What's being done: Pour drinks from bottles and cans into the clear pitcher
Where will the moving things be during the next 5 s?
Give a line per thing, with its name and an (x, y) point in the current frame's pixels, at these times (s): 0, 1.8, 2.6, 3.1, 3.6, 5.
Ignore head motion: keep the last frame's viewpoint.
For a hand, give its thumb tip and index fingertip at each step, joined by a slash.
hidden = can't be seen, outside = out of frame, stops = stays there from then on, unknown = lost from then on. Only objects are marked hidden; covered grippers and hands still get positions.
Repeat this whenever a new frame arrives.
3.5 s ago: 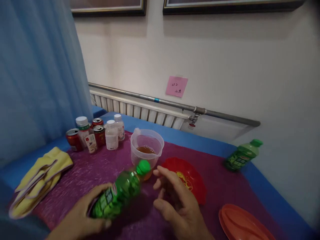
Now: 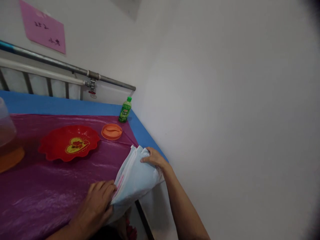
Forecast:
stack of light blue plastic bags: (136, 177) (133, 186) (138, 209) (136, 217) (139, 168) (138, 162)
left hand: (105, 200)/(117, 189) (104, 214)/(117, 204) (111, 227)/(121, 214) outside/(112, 218) (112, 143)/(110, 130) (110, 163)/(110, 152)
right hand: (142, 160)/(142, 152) (126, 133)/(128, 131) (143, 212)/(131, 197) (169, 202)/(163, 208) (162, 129)/(158, 124) (120, 147)/(122, 140)

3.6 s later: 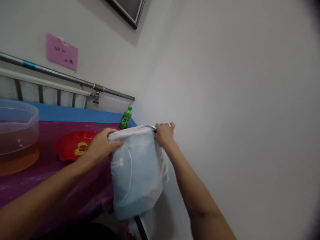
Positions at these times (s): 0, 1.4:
stack of light blue plastic bags: (138, 170) (135, 163)
left hand: (119, 144)/(116, 135) (112, 166)/(112, 157)
right hand: (159, 135)/(155, 131) (121, 152)/(123, 146)

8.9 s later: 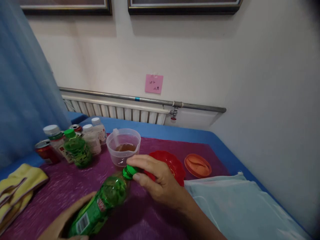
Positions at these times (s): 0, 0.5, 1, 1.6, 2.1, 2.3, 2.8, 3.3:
green tea bottle: (99, 207) (104, 222) (68, 184) (43, 173) (50, 168) (46, 175) stops
green bottle cap: (130, 171) (121, 183) (94, 206) (98, 201) (106, 198) (106, 196) (94, 212) (85, 201)
left hand: (83, 235)/(94, 200) outside/(111, 213) (70, 202)/(74, 186) (55, 179)/(49, 169) (64, 176)/(60, 169) (63, 180)/(58, 171) (100, 214)/(105, 200) (82, 206)/(85, 194)
right hand: (134, 176)/(125, 163) (127, 196)/(114, 174) (117, 202)/(108, 187) (101, 215)/(93, 213) (109, 202)/(102, 202) (109, 198)/(101, 198) (104, 216)/(91, 215) (106, 211)/(90, 208)

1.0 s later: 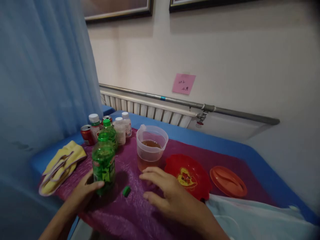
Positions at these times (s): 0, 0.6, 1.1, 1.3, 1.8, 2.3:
green tea bottle: (104, 165) (88, 152) (92, 149) (89, 154) stops
green bottle cap: (126, 191) (122, 187) (130, 187) (131, 185) (123, 196) (115, 184)
left hand: (105, 181)/(105, 168) (95, 159)/(90, 150) (100, 158)/(96, 151) (99, 161)/(95, 153) (128, 200)/(130, 188) (115, 187)/(115, 178)
right hand: (145, 195)/(138, 178) (124, 200)/(118, 196) (132, 191)/(127, 190) (133, 188)/(127, 185) (130, 203)/(121, 198) (132, 199)/(121, 192)

